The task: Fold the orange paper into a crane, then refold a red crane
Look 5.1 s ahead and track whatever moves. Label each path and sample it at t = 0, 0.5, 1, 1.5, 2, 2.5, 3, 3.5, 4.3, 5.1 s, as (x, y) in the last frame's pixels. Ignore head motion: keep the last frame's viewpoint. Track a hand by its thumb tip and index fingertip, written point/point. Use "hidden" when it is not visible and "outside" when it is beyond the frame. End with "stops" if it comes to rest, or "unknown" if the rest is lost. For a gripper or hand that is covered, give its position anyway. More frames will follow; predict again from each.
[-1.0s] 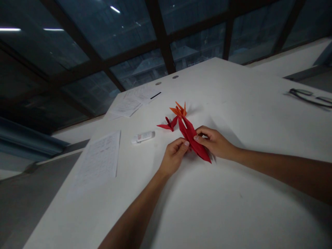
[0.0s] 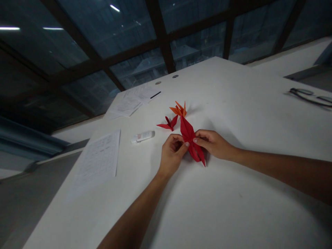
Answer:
large red origami paper: (191, 142) (191, 142) (194, 147) (194, 142) (189, 141) (194, 134) (196, 131) (196, 137) (193, 146) (193, 154)
left hand: (190, 143)/(183, 142) (186, 141)/(180, 128) (190, 144)/(187, 141) (188, 144)/(182, 133) (181, 139)/(173, 133) (195, 148)/(188, 135) (188, 150)/(185, 136) (196, 149)/(191, 148) (193, 148)/(191, 141) (191, 150)/(185, 150)
right hand: (193, 140)/(193, 143) (195, 140)/(189, 127) (195, 141)/(197, 140) (198, 135)/(195, 134) (193, 140)/(194, 133) (197, 134)/(197, 126) (198, 132)/(200, 124) (195, 137)/(196, 134) (195, 147)/(191, 138) (195, 150)/(191, 147)

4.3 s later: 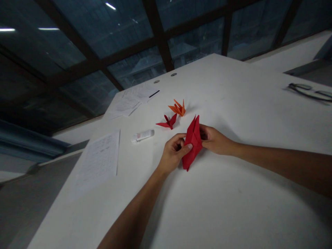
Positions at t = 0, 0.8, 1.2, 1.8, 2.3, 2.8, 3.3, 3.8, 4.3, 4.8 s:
large red origami paper: (192, 143) (192, 151) (189, 150) (189, 145) (189, 148) (190, 147) (190, 144) (189, 142) (191, 144) (191, 149)
left hand: (192, 145)/(190, 138) (190, 147)/(184, 147) (188, 144)/(179, 146) (188, 144)/(185, 136) (189, 144)/(184, 143) (189, 143)/(181, 144) (188, 138)/(181, 130) (184, 136)/(183, 133) (186, 140)/(182, 141) (186, 138)/(180, 139)
right hand: (194, 144)/(190, 136) (194, 147)/(190, 145) (192, 147)/(198, 144) (192, 144)/(194, 140) (192, 146)/(191, 142) (196, 144)/(192, 141) (197, 135)/(194, 134) (195, 140)/(192, 137) (195, 138)/(192, 131) (192, 142)/(189, 140)

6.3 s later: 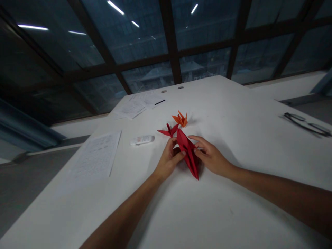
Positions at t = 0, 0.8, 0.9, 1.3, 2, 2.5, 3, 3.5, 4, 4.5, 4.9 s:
large red origami paper: (188, 152) (190, 164) (190, 164) (191, 159) (190, 152) (186, 149) (182, 154) (183, 152) (188, 152) stops
left hand: (187, 152)/(184, 142) (191, 156)/(191, 154) (189, 156)/(190, 153) (185, 156)/(185, 147) (189, 150)/(186, 146) (181, 145)/(179, 144) (179, 150)/(177, 150) (175, 146)/(173, 147) (175, 143)/(176, 148) (182, 153)/(181, 150) (189, 152)/(182, 153)
right hand: (194, 150)/(188, 138) (191, 159)/(188, 151) (193, 159)/(188, 150) (192, 153)/(190, 146) (195, 148)/(194, 137) (192, 148)/(193, 146) (194, 151)/(191, 146) (195, 150)/(193, 145) (198, 150)/(197, 139) (197, 148)/(196, 140) (196, 147)/(196, 139)

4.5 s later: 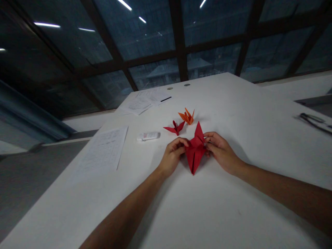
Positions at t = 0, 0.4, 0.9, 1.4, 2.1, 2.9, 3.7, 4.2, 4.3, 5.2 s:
large red origami paper: (196, 149) (196, 150) (193, 151) (195, 158) (196, 150) (200, 158) (196, 153) (199, 154) (199, 154) (197, 148)
left hand: (188, 150)/(187, 147) (195, 150)/(188, 151) (189, 149)/(187, 142) (189, 142)/(189, 146) (194, 148)/(191, 143) (199, 155)/(196, 151) (194, 149)/(190, 142) (191, 148)/(192, 147) (189, 149)/(192, 149) (192, 149)/(185, 139)
right hand: (203, 146)/(203, 137) (203, 145)/(202, 137) (200, 144)/(197, 143) (199, 150)/(194, 147) (199, 148)/(199, 142) (201, 143)/(203, 148) (201, 152)/(200, 144) (205, 147)/(205, 146) (206, 147)/(206, 151) (200, 145)/(202, 139)

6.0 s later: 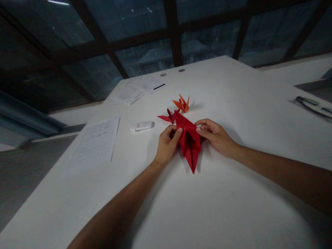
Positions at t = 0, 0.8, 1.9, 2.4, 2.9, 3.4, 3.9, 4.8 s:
large red origami paper: (189, 138) (184, 139) (186, 122) (186, 119) (189, 127) (183, 131) (178, 131) (183, 133)
left hand: (183, 130)/(182, 134) (179, 126)/(178, 133) (176, 126)/(176, 124) (170, 125)/(170, 123) (172, 126)/(170, 124) (176, 133)/(163, 122) (165, 128)/(158, 123) (166, 124)/(156, 117)
right hand: (196, 129)/(195, 127) (190, 146)/(194, 128) (197, 132)/(196, 126) (203, 123)/(203, 121) (202, 121)/(206, 120) (201, 127)/(203, 122) (200, 128)/(201, 126) (198, 127)/(201, 121)

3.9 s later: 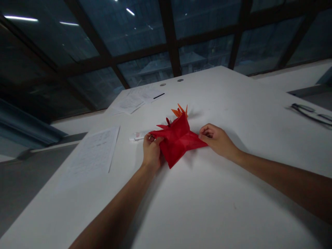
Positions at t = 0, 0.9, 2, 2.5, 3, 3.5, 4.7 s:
large red origami paper: (177, 140) (183, 142) (194, 137) (196, 141) (194, 139) (187, 129) (183, 127)
left hand: (164, 137)/(157, 133) (165, 133)/(156, 126) (171, 150)/(173, 126) (178, 148)/(176, 136) (177, 149)/(175, 146) (172, 135)/(171, 136) (167, 135)/(159, 124)
right hand: (200, 136)/(201, 134) (198, 136)/(200, 130) (207, 124)/(214, 110) (205, 126)/(209, 111) (207, 125)/(206, 113) (205, 127)/(203, 125) (202, 129)/(203, 127)

